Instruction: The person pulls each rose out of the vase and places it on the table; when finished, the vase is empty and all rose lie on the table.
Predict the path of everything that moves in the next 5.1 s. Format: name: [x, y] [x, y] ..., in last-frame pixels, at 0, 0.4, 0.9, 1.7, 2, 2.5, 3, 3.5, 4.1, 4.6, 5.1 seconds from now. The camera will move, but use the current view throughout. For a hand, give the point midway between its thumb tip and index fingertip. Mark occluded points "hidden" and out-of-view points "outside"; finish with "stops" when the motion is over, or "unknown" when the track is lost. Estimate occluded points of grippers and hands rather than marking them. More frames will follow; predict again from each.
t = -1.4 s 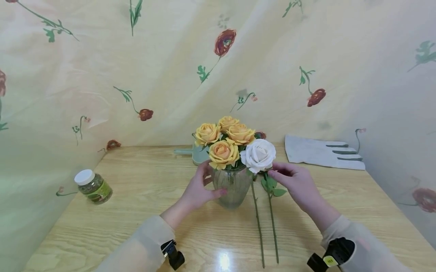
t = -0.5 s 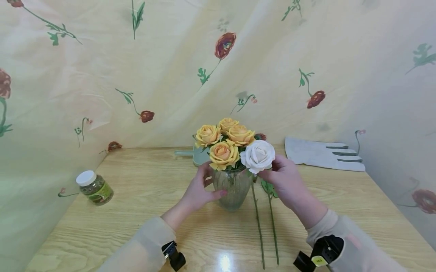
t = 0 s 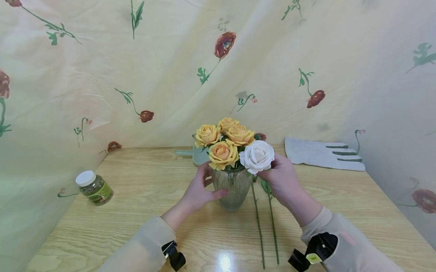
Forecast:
white rose: [257, 157] [262, 153] [275, 143] [300, 134] [319, 129] [350, 126] [364, 128] [373, 131] [345, 146] [327, 154] [313, 159]
right hand: [258, 161] [263, 157] [273, 147] [299, 140] [317, 136] [349, 134] [362, 133] [371, 135] [348, 150] [333, 158] [321, 161]

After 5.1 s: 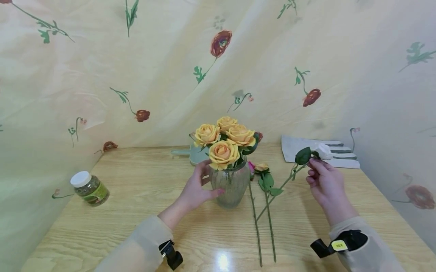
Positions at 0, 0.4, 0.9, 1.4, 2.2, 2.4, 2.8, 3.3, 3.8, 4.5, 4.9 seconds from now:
white rose: [309, 157] [298, 163] [286, 169] [280, 174] [277, 175] [276, 175] [273, 209] stops
right hand: [317, 159] [306, 164] [294, 169] [288, 172] [285, 174] [287, 173] [289, 167] [282, 157] [267, 156] [253, 153] [247, 150]

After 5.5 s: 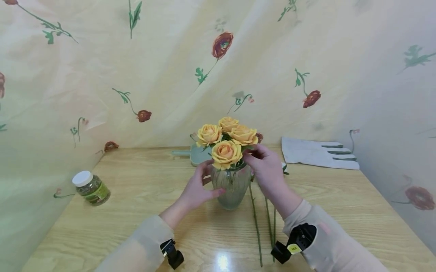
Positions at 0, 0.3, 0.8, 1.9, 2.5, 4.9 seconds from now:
yellow rose: [244, 134] [252, 134] [263, 131] [294, 121] [319, 119] hidden
right hand: [250, 151] [256, 151] [264, 146] [290, 132] [314, 128] unknown

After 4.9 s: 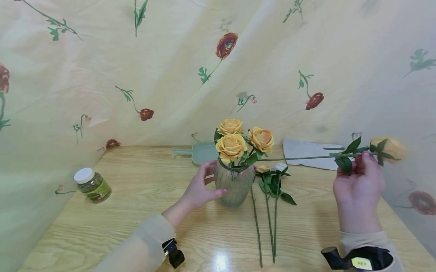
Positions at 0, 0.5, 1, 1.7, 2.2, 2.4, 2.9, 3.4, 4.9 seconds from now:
yellow rose: hidden hidden hidden [311, 163] [300, 169] [295, 171] [293, 175] [294, 175] [299, 173]

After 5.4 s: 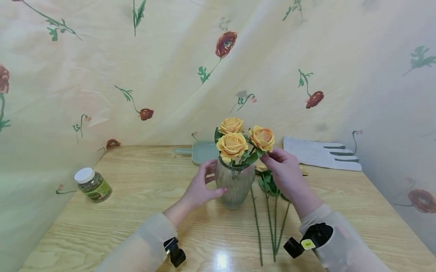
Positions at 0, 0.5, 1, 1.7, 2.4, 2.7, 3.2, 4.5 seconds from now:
yellow rose: [262, 138] [260, 138] [261, 140] [265, 138] [277, 135] [276, 135] [302, 126] [328, 126]
right hand: [268, 152] [261, 148] [259, 147] [263, 141] [274, 139] [275, 139] [299, 132] [326, 129]

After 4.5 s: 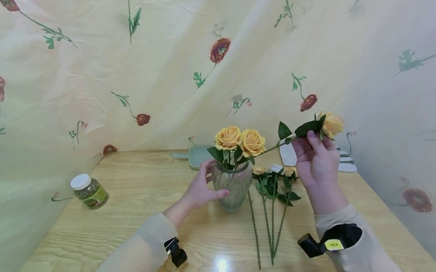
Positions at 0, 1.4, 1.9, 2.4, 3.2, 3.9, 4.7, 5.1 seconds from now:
yellow rose: [320, 128] hidden [326, 152] [312, 161] [307, 174] [308, 180] stops

